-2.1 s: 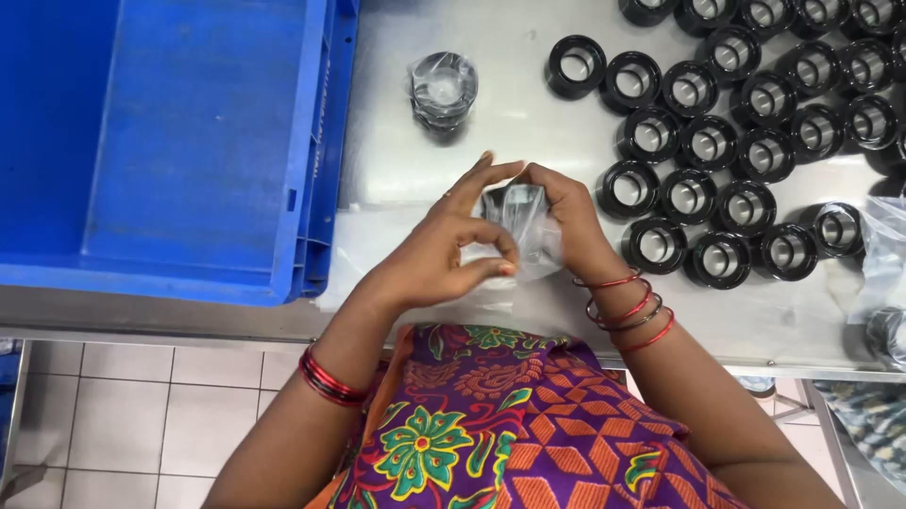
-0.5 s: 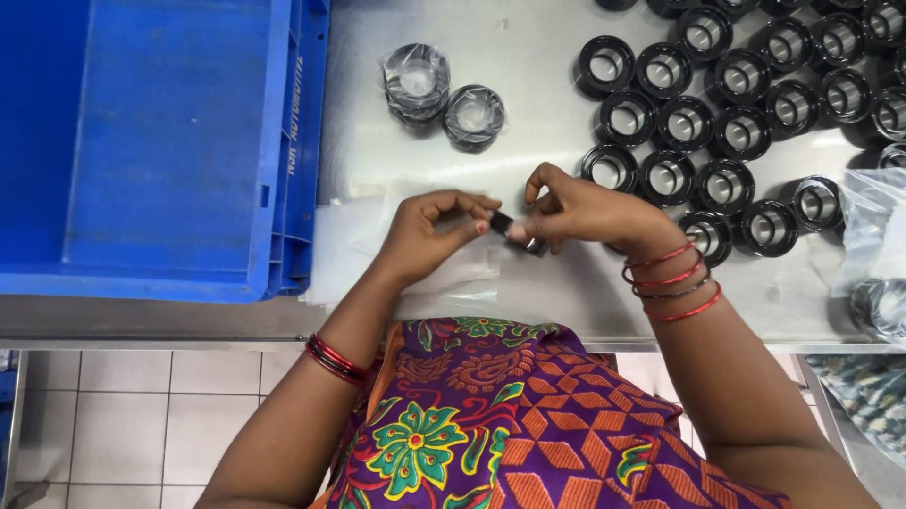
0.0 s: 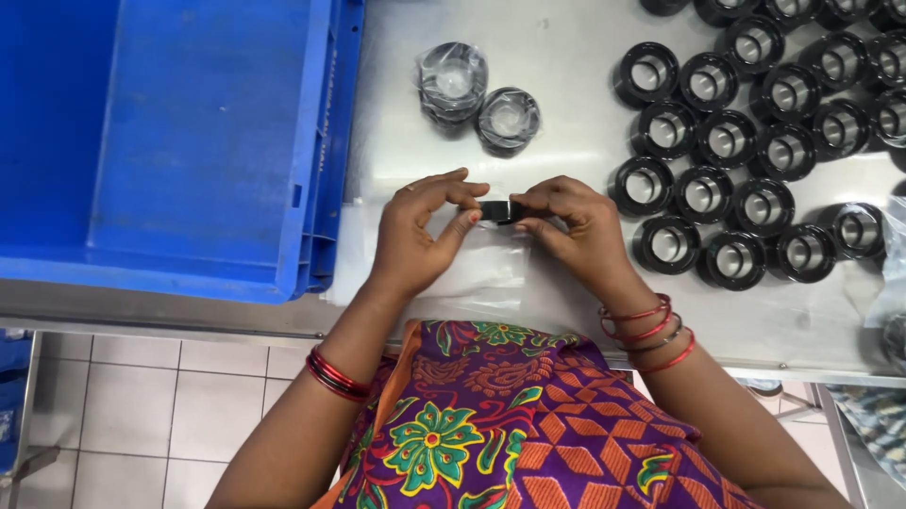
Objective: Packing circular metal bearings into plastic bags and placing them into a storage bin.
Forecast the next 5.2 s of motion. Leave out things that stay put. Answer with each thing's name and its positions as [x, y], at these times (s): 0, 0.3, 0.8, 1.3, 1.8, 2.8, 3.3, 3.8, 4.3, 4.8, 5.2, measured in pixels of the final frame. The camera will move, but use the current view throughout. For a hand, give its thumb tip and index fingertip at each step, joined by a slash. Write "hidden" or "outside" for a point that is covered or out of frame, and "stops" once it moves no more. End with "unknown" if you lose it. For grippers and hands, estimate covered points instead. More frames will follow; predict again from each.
black metal bearing: [497, 211] [484, 211] [529, 196] [537, 145] [518, 107] [518, 107] [518, 107] [518, 107] [518, 107] hidden hidden
black metal bearing: [640, 187] [640, 187] [640, 187] [640, 187] [633, 170] [605, 222] [526, 206] [532, 195] [537, 207] [527, 116] [520, 27]
left hand: [477, 213]/[473, 207] [480, 197]/[477, 199] [525, 235]/[519, 226] [487, 216]/[488, 189] [513, 258]/[511, 253] [532, 231]/[530, 224] [523, 198]/[514, 195] [545, 176]/[537, 175] [504, 238]/[508, 224] [462, 221]/[465, 201] [484, 272]/[498, 259]
right hand: [517, 224]/[514, 200] [516, 235]/[532, 161] [512, 201]/[519, 177] [527, 163]/[527, 149] [624, 211]/[615, 146] [610, 252]/[585, 183] [559, 238]/[550, 187] [532, 263]/[538, 157] [563, 201]/[533, 205] [531, 171]/[538, 85] [503, 73]/outside

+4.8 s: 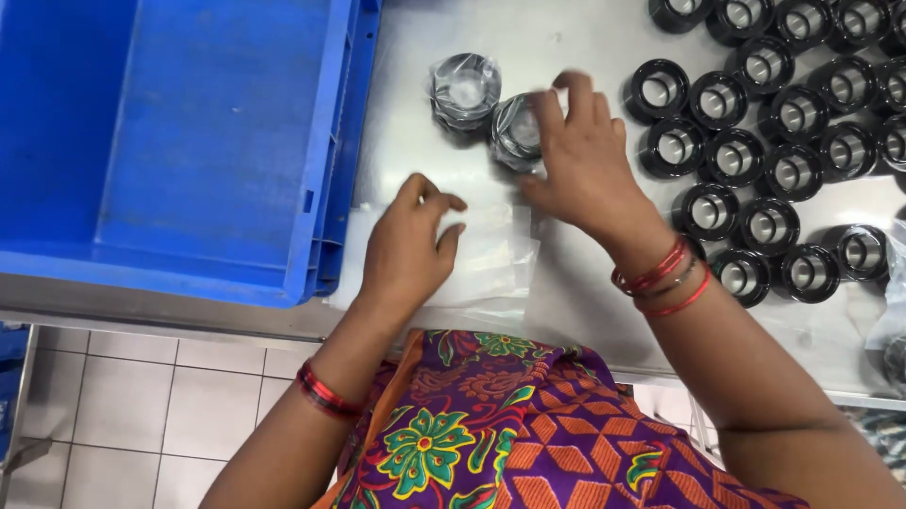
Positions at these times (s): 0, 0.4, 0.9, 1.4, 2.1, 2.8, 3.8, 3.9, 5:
black metal bearing: [522, 129] [516, 41] [541, 31] stops
black metal bearing: [657, 91] [657, 91] [591, 162] [566, 236] [545, 169] [573, 185] [577, 131] stops
black metal bearing: [672, 147] [672, 147] [672, 147] [672, 147] [672, 147] [672, 147] [619, 204] [614, 216] [538, 150]
left hand: [458, 229]/[461, 209] [480, 279]/[494, 266] [520, 224]/[522, 228] [515, 236]/[515, 229] [548, 152]/[540, 157] [524, 230]/[523, 213] [531, 226]/[529, 223] [531, 230]/[530, 220] [484, 186]/[475, 185]
right hand: [526, 179]/[533, 96] [499, 83]/outside [585, 199]/[583, 136] [567, 252]/[555, 208] [535, 232]/[548, 156] [552, 194]/[557, 187] [607, 242]/[594, 180] [613, 252]/[577, 201] [527, 216]/[516, 120]

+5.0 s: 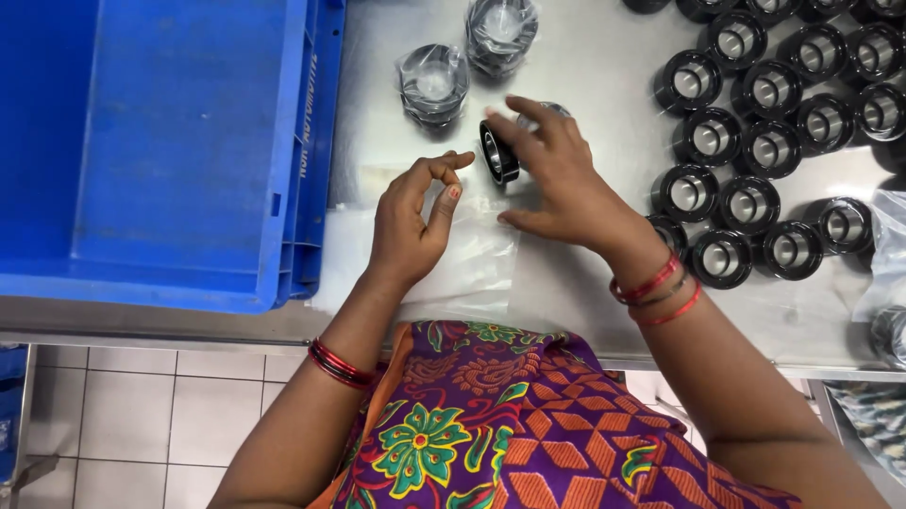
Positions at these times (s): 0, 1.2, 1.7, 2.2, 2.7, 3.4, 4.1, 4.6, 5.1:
black metal bearing: [498, 151] hidden [599, 183] [588, 186] [531, 236] [477, 198] [473, 174] [505, 188] [516, 205]
left hand: [458, 185]/[450, 184] [466, 225]/[462, 220] [471, 228]/[467, 223] [493, 229]/[490, 226] [505, 224]/[504, 220] [482, 180]/[480, 178] [450, 150]/[455, 155] [492, 175]/[491, 174] [509, 227]/[503, 224]
right hand: [505, 214]/[487, 117] [541, 232]/[529, 194] [507, 222]/[507, 191] [587, 219]/[595, 144] [538, 242]/[548, 200] [515, 228]/[514, 189] [506, 232]/[510, 161] [507, 190]/[505, 170] [496, 207]/[505, 190]

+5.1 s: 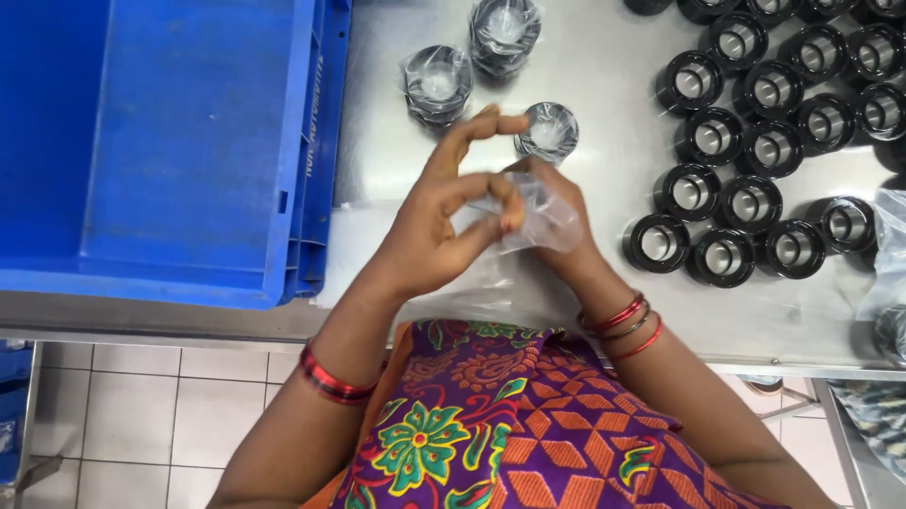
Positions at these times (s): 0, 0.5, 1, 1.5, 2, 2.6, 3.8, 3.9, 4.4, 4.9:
black metal bearing: [521, 198] [545, 158] [544, 128] [524, 90] stops
black metal bearing: [657, 243] [657, 243] [657, 243] [657, 243] [657, 243] [657, 243] [657, 243] [657, 243] [657, 243] [625, 222]
stack of clear plastic bags: [411, 259] [411, 259] [416, 255] [421, 262] [450, 264] [500, 235] [512, 254] [516, 244] [431, 247] [433, 217]
left hand: [513, 221]/[508, 217] [505, 214]/[506, 180] [418, 318]/[383, 243] [412, 267]/[388, 199] [427, 252]/[429, 221] [474, 273]/[472, 244] [481, 138]/[492, 159] [469, 124]/[495, 136] [518, 151]/[480, 175] [478, 266]/[483, 250]
right hand: [499, 204]/[509, 188] [535, 172]/[542, 162] [523, 168]/[567, 76] [463, 253]/[493, 197] [492, 273]/[503, 217] [537, 226]/[528, 200] [461, 180]/[474, 178] [485, 155]/[501, 161] [628, 203]/[648, 198] [579, 243]/[644, 215]

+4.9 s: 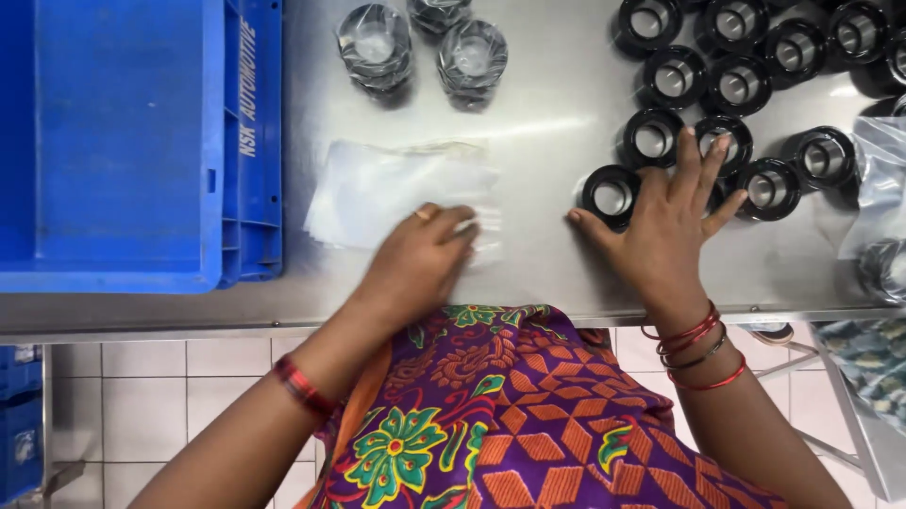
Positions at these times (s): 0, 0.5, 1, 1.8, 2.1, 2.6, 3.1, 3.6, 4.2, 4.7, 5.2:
black metal bearing: [610, 195] [630, 244] [630, 214] [591, 197] [572, 211] [579, 138] [579, 138] [579, 138] [579, 138] hidden hidden
black metal bearing: [653, 139] [653, 139] [653, 139] [653, 139] [653, 139] [681, 149] [605, 242] [572, 217] [590, 156] [598, 128] [598, 128]
black metal bearing: [715, 213] [715, 213] [715, 213] [715, 213] [715, 213] [715, 213] [715, 213] [715, 213] [715, 213] [715, 218] [601, 258]
left hand: [465, 249]/[469, 232] [545, 214]/[542, 212] [554, 216]/[550, 211] [581, 234]/[579, 227] [540, 240]/[546, 223] [552, 220]/[545, 209] [534, 230]/[530, 221] [579, 215]/[570, 211] [519, 221]/[533, 196] [538, 239]/[528, 231] [537, 241]/[537, 231]
right hand: [570, 221]/[637, 188] [601, 278]/[639, 208] [626, 250]/[622, 180] [557, 210]/[555, 182] [595, 222]/[572, 215] [628, 178]/[681, 129] [591, 271]/[593, 214] [543, 253]/[546, 194] [571, 176]/[580, 154] [711, 271]/[695, 191] [589, 284]/[579, 201]

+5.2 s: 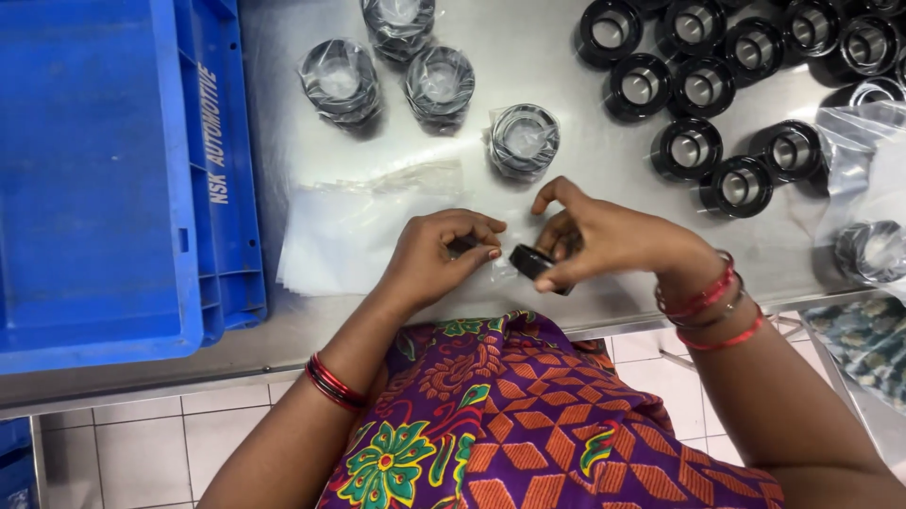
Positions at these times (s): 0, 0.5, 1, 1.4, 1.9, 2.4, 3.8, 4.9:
black metal bearing: [539, 267] [487, 243] [495, 232] [510, 211] [508, 157] [475, 42] stops
black metal bearing: [637, 86] [637, 86] [637, 86] [637, 86] [637, 86] [637, 86] [486, 230] [497, 240]
left hand: [490, 251]/[489, 241] [525, 253]/[506, 253] [494, 258]/[487, 246] [498, 250]/[490, 237] [440, 269]/[451, 255] [465, 276]/[480, 262] [493, 192]/[483, 189] [474, 239]/[472, 235]
right hand: [541, 290]/[528, 207] [484, 267]/[476, 206] [483, 238]/[488, 213] [511, 218]/[498, 202] [525, 203]/[527, 101] [591, 98]/outside [496, 286]/[493, 177] [500, 232]/[514, 198]

